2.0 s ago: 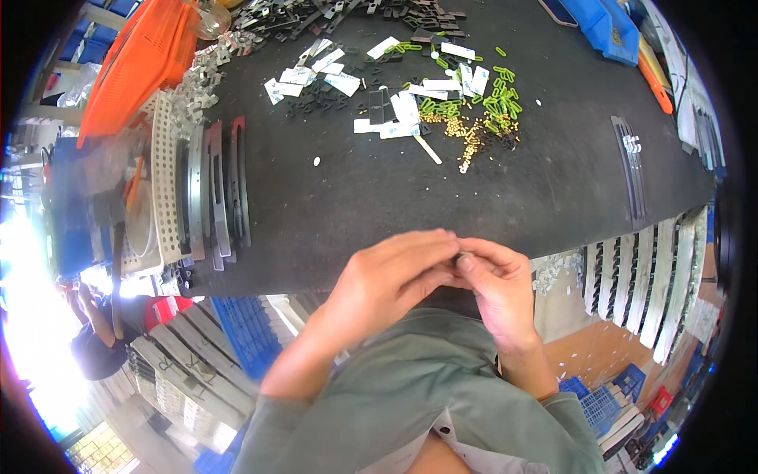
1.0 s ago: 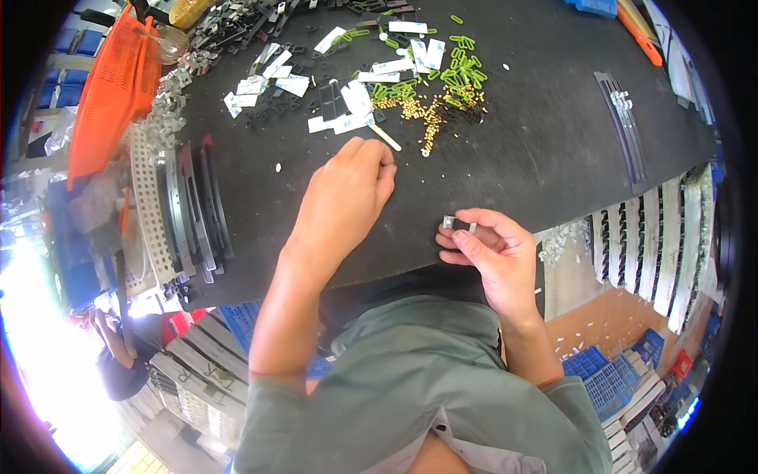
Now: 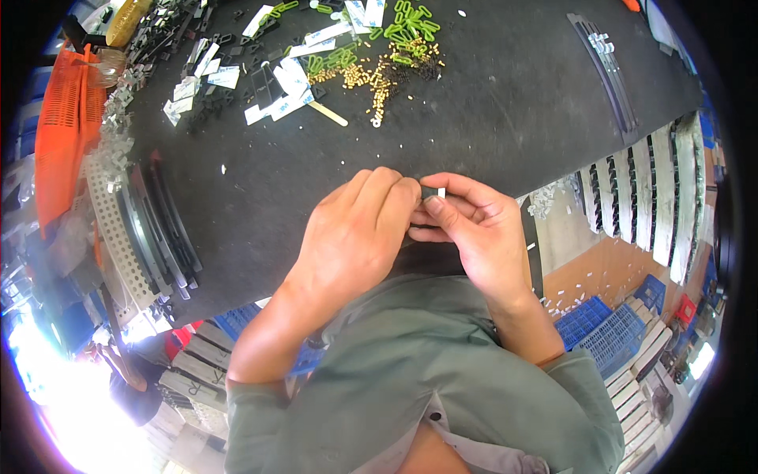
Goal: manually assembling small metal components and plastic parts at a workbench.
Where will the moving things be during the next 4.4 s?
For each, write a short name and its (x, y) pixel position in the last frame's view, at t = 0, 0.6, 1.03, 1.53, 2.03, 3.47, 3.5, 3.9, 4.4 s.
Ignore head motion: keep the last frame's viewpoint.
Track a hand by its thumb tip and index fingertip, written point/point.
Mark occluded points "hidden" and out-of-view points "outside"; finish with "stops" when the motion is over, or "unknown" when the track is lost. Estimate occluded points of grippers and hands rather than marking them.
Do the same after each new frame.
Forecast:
small silver and black latch piece: (431, 192) (420, 207) (401, 236) (406, 214) (434, 146) (424, 175) (423, 176) (407, 186) (397, 190)
left hand: (403, 205)/(409, 198) (364, 222)/(368, 205) (380, 236)/(382, 225) (364, 196)/(367, 181) (364, 123)/(354, 117) (401, 198)/(399, 185) (399, 201)/(397, 189) (389, 218)/(383, 207) (380, 227)/(372, 218)
right hand: (436, 198)/(422, 180) (428, 214)/(415, 191) (407, 249)/(393, 221) (413, 227)/(404, 201) (447, 159)/(442, 137) (425, 198)/(417, 171) (425, 200)/(417, 172) (413, 218)/(402, 195) (408, 219)/(398, 188)

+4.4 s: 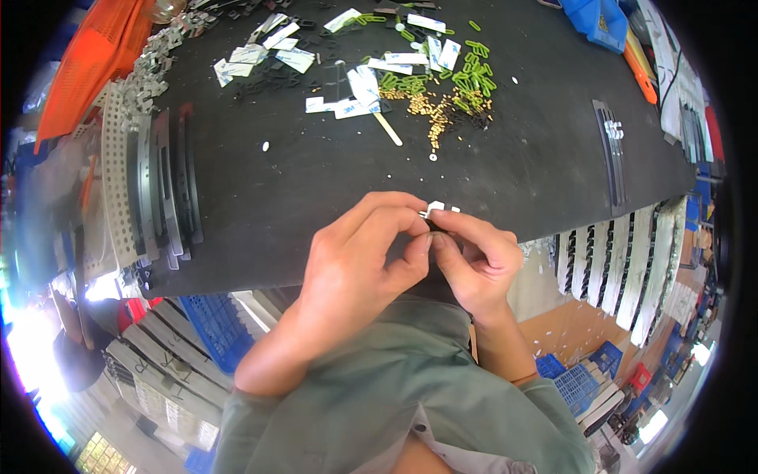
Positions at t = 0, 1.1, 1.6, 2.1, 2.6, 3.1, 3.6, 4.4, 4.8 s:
small silver and black latch piece: (438, 212) (425, 213) (409, 215) (417, 192) (422, 198) (422, 195) (429, 187) (421, 191) (409, 207)
narrow gray strip with hole: hidden hidden hidden hidden (318, 146) (333, 209) (343, 229) (394, 206) (387, 212)
left hand: (416, 240)/(416, 230) (411, 231)/(404, 227) (392, 221)/(393, 207) (242, 14)/outside (280, 148)/(290, 128) (337, 227)/(330, 207) (286, 241)/(278, 220) (393, 220)/(390, 190) (387, 225)/(383, 199)
right hand: (435, 240)/(440, 211) (445, 226)/(435, 201) (415, 224)/(403, 192) (416, 202)/(413, 184) (421, 206)/(415, 189) (420, 203)/(418, 183) (428, 195)/(423, 175) (415, 202)/(414, 178) (408, 207)/(403, 192)

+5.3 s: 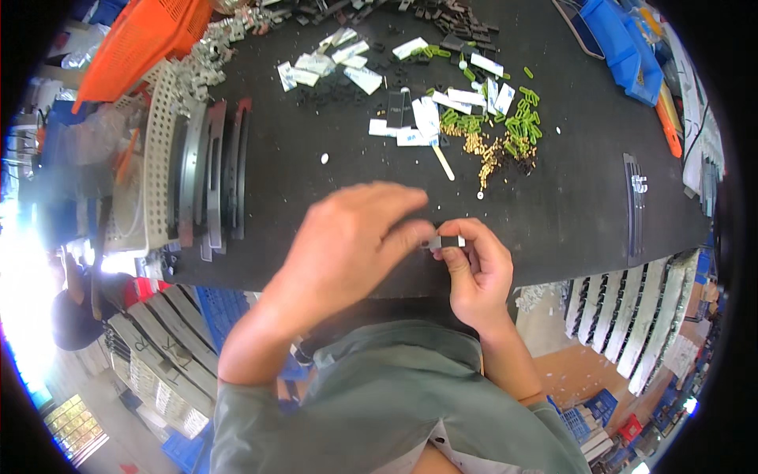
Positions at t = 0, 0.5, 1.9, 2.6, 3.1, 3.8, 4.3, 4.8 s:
small silver and black latch piece: (449, 242) (453, 236) (510, 234) (522, 226) (530, 220) (528, 218) (535, 222) (499, 246)
narrow gray strip with hole: (431, 243) (399, 235) (449, 226) (468, 216) (480, 210) (478, 207) (489, 211) (439, 245)
black plastic clip: hidden hidden hidden (377, 192) (380, 186) (371, 202) (364, 214) (373, 237)
green oval plastic ring: hidden hidden (349, 197) (379, 200) (381, 188) hidden hidden hidden
left hand: (416, 222)/(414, 194) (390, 44)/(395, 29) (342, 187)/(341, 187) (374, 221)/(376, 211) (382, 224)/(382, 197) (378, 199)/(388, 175) (364, 229)/(361, 209) (396, 267)/(399, 230)
right hand: (444, 246)/(445, 232) (444, 239)/(446, 227) (499, 238)/(502, 221) unknown

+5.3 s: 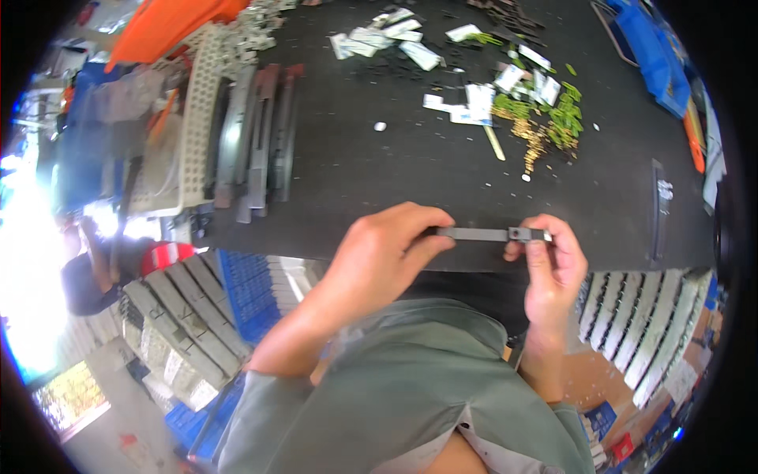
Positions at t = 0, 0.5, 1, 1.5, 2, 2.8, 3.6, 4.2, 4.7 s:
small silver and black latch piece: (538, 235) (569, 232) (608, 228) (605, 215) (604, 215) (603, 216) (593, 232) (569, 231) (545, 238)
narrow gray strip with hole: (480, 233) (519, 221) (574, 204) (575, 190) (574, 192) (571, 195) (549, 217) (519, 226) (529, 235)
black plastic clip: (430, 231) (467, 208) (537, 177) (542, 161) (540, 165) (538, 170) (506, 200) hidden hidden
long slotted metal plate: (261, 136) (290, 115) (385, 206) (436, 209) (436, 209) (444, 207) (414, 198) (413, 210) (433, 224)
left hand: (441, 240)/(439, 214) (295, 133)/(282, 131) (395, 213)/(373, 204) (393, 172)/(390, 154) (361, 135)/(359, 124) (427, 222)/(443, 209) (410, 204)/(410, 198) (401, 220)/(404, 210) (428, 237)/(446, 220)
right hand: (529, 237)/(529, 223) (566, 236)/(567, 220) (608, 234)/(607, 216) (604, 220)/(603, 202) unknown

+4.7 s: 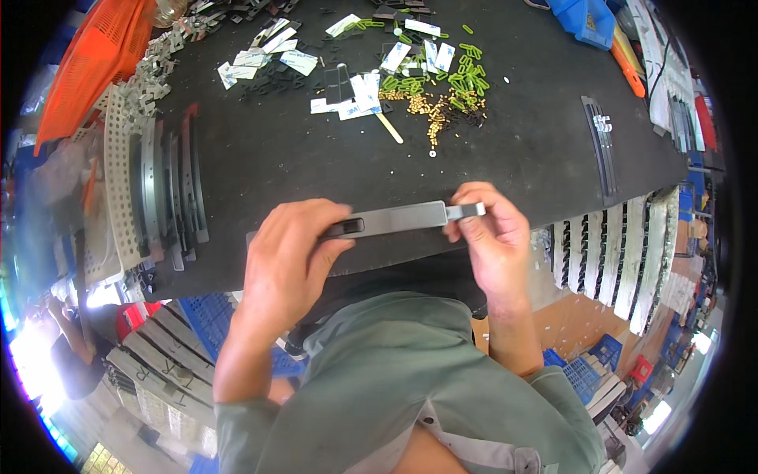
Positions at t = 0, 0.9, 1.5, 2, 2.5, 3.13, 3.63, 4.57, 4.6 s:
small silver and black latch piece: (470, 210) (445, 224) hidden hidden hidden hidden hidden hidden hidden
long slotted metal plate: (351, 226) (381, 214) (425, 217) (414, 205) (426, 199) (426, 199) (426, 199) (429, 204) (426, 206)
black rectangular adhesive pad: (333, 87) hidden hidden (329, 86) (420, 216) (424, 245) (387, 234) (484, 187) (486, 187)
left hand: (343, 243)/(352, 222) (384, 239)/(384, 220) (387, 238)/(386, 225) (329, 97)/(310, 79) (407, 227)/(387, 208) (403, 266)/(414, 243) (378, 257)/(362, 206) (474, 216)/(485, 193) (475, 214)/(485, 190)
right hand: (455, 218)/(454, 202) (478, 254)/(492, 232) (507, 212)/(505, 187) (499, 204)/(496, 177) (434, 224)/(433, 219) (425, 254)/(428, 263) (380, 294)/(388, 293) (356, 264)/(341, 219) (362, 263)/(341, 220)

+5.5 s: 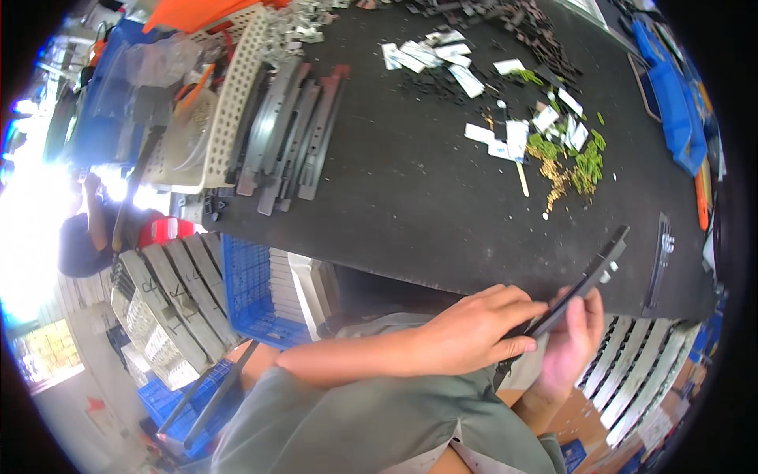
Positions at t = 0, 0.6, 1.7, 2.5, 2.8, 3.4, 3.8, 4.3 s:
small silver and black latch piece: (608, 271) (628, 256) stops
long slotted metal plate: (570, 300) (622, 277) stops
small silver and black latch piece: hidden hidden (538, 261) (564, 250) (566, 254) (535, 246) stops
left hand: (527, 337)/(539, 297) (310, 31)/(307, 21) (504, 169)/(512, 159) (549, 210)/(552, 194) (546, 197)/(548, 187) (445, 180)/(448, 169) (455, 195)/(456, 180) (458, 191)/(463, 178)
right hand: (577, 300)/(577, 289) (585, 280)/(595, 269) (554, 277)/(535, 252) (562, 263)/(569, 247) (565, 262)/(571, 247) (544, 257)/(542, 240) (550, 253)/(545, 238) (549, 260)/(545, 242)

